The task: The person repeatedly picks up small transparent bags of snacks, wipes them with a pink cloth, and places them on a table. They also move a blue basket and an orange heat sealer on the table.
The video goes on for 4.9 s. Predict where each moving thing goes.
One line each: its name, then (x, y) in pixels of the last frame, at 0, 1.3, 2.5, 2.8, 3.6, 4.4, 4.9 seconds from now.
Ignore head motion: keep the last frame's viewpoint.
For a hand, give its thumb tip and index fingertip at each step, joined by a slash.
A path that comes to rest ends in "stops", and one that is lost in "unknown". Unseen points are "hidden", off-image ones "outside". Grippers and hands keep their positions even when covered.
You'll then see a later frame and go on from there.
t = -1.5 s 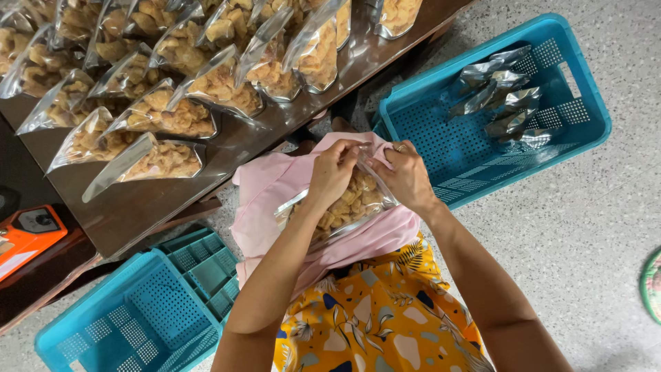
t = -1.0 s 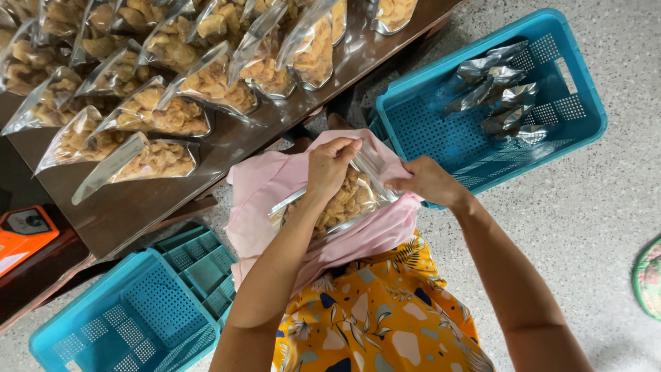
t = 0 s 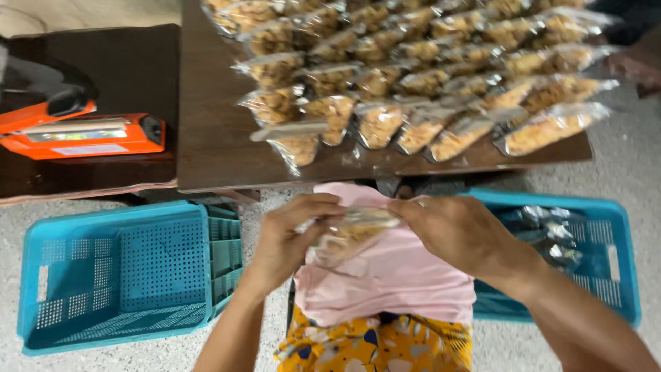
pink cloth: (384, 267) (384, 267) (384, 267) (384, 267) (384, 267) (403, 271) (369, 263)
clear foil-backed snack bag: (349, 234) outside stops
clear foil-backed snack bag: hidden hidden (519, 229) (533, 222) (405, 214) (398, 222) (373, 225)
left hand: (332, 223)/(341, 207) outside (464, 241)/(468, 231) (465, 237)/(466, 227) (339, 195)/(339, 210) (344, 222)/(343, 225) (341, 224)/(343, 227)
right hand: (412, 223)/(393, 206) outside (505, 236)/(508, 243) (524, 246)/(522, 244) (466, 230)/(476, 232) (495, 316)/(495, 292) (418, 213)/(422, 206)

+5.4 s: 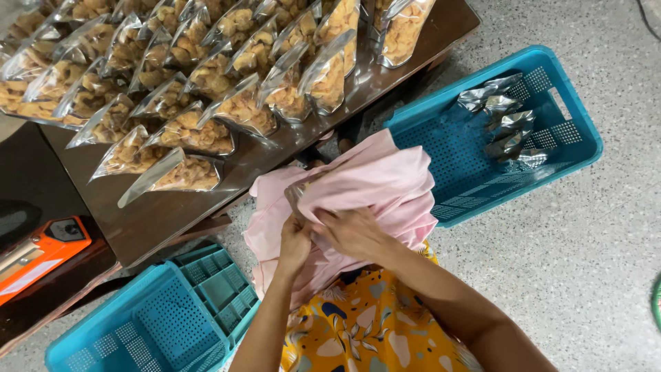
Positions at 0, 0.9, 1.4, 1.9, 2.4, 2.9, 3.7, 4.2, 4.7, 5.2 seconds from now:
pink cloth: (346, 202) (347, 200) (336, 203) (323, 197) (346, 222) (331, 233) (327, 237) (349, 237) (332, 239) (327, 242)
clear foil-backed snack bag: (302, 196) (332, 255) (348, 215) (339, 228) (353, 220) (345, 212) (348, 213) (348, 211) (343, 213) (347, 217)
left hand: (314, 216)/(316, 213) (318, 246)/(322, 240) (320, 238)/(320, 243) (317, 235)/(317, 241) (376, 192)/(387, 190) (362, 167)/(361, 162) (360, 166)/(360, 162) (383, 171)/(354, 163) (376, 178)/(359, 162) (368, 170)/(363, 166)
right hand: (330, 223)/(329, 205) (339, 240)/(333, 223) (446, 162)/(430, 158) (358, 188)/(360, 181) (462, 177)/(461, 167) (369, 181)/(380, 183) (375, 184)/(386, 185) (475, 197)/(445, 191) (388, 197)/(393, 182) (378, 178)/(381, 169)

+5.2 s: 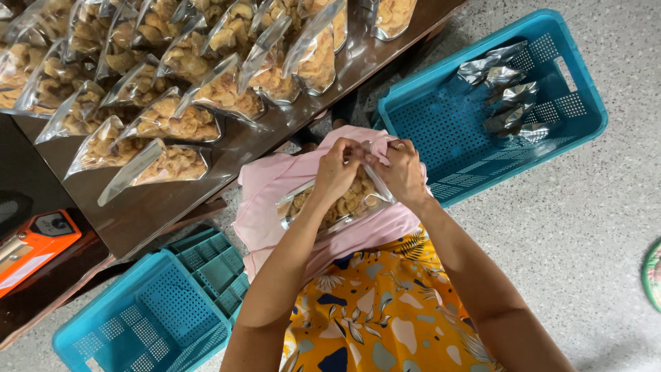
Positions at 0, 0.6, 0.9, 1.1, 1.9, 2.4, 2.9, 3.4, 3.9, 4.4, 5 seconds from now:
pink cloth: (320, 222) (321, 226) (322, 226) (332, 223) (348, 221) stops
clear foil-backed snack bag: (339, 198) (341, 199) (343, 197) (344, 195) (98, 256) (9, 165) outside stops
clear foil-backed snack bag: (530, 132) (530, 132) (530, 132) (530, 132) hidden hidden hidden hidden (521, 144) (495, 149) (466, 151)
left hand: (361, 150)/(356, 145) (357, 146)/(355, 145) (362, 149)/(360, 152) (357, 144)/(358, 145) (26, 285)/(7, 268) outside outside (376, 144)/(375, 132) (357, 172)/(355, 163) (369, 162)/(372, 154) (439, 175)/(463, 122)
right hand: (371, 158)/(375, 148) (379, 182)/(388, 174) (399, 198)/(405, 190) (428, 181)/(451, 167) (69, 211)/(74, 214) outside (44, 52)/(18, 39) (521, 104)/(518, 98) (500, 146)/(507, 142) (499, 151)/(502, 150) (489, 156)/(486, 147)

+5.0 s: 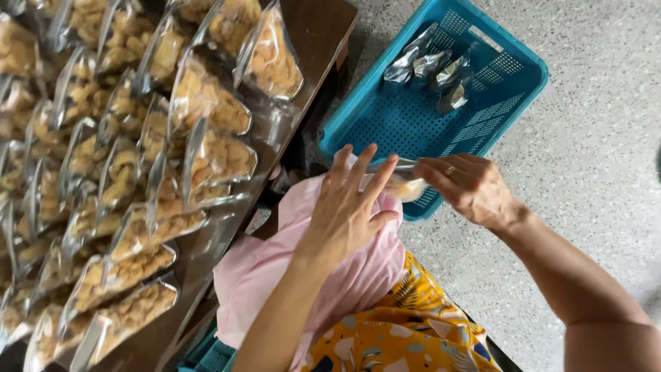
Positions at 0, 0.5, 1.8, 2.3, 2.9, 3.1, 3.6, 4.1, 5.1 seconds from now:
pink cloth: (310, 269) (327, 279) (314, 286) (309, 308) (319, 287) (336, 274) (294, 271) (324, 272) (298, 300)
clear foil-backed snack bag: (403, 181) (250, 275) (278, 283) (294, 259) (282, 266) (295, 286) (295, 327) (275, 362) (310, 284)
left hand: (388, 214)/(383, 163) (198, 314)/(202, 298) (280, 292)/(283, 284) (278, 288)/(285, 284) (269, 296)/(272, 295) (278, 314)/(270, 319) (295, 333)/(294, 341) (285, 340)/(276, 344) (311, 228)/(313, 215)
right hand: (429, 173)/(422, 166) (367, 165)/(378, 180) (295, 237)/(299, 227) (366, 268)/(352, 238) (383, 168)/(369, 162) (494, 201)/(458, 178) (302, 267)/(305, 251) (440, 191)/(407, 173) (330, 226)/(353, 227)

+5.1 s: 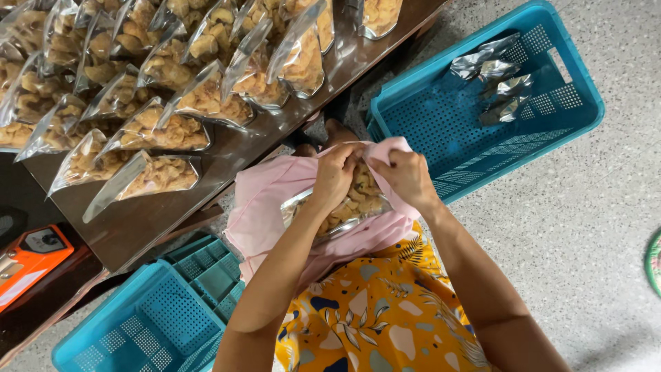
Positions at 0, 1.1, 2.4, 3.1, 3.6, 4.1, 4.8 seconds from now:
left hand: (356, 157)/(364, 144) (347, 151)/(346, 146) (376, 156)/(355, 141) (365, 159)/(359, 142) (353, 153)/(361, 143) (360, 153)/(362, 149) (356, 150)/(357, 149)
right hand: (372, 163)/(392, 173) (401, 210)/(415, 216) (385, 180)/(396, 152) (377, 166)/(381, 153) (364, 161)/(377, 154) (367, 162)/(372, 157) (394, 199)/(398, 192)

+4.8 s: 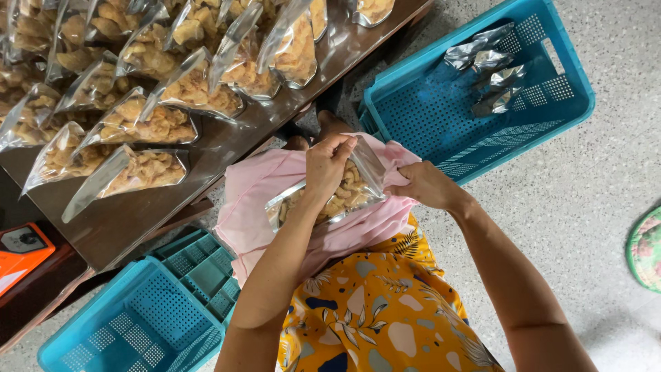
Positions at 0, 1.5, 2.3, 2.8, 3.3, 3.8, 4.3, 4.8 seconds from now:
pink cloth: (310, 225) (333, 224) (333, 224) (333, 224) (333, 224) (333, 224) (333, 224) (323, 225)
clear foil-backed snack bag: (330, 190) outside hidden hidden hidden hidden hidden hidden
clear foil-backed snack bag: (495, 103) (495, 103) (495, 103) (495, 103) (485, 111) (487, 100) (472, 108) (320, 180)
left hand: (353, 142)/(354, 141) outside (5, 185)/(13, 197) (387, 146)/(386, 134) (391, 157)/(389, 149) (397, 150)/(394, 135) (409, 131)/(424, 100) (257, 211)/(264, 213)
right hand: (390, 193)/(394, 185) outside (243, 29)/(241, 27) (466, 133)/(479, 121) (480, 129)/(485, 136) (497, 137)/(497, 134) (461, 144)/(455, 124) (405, 131)/(396, 146)

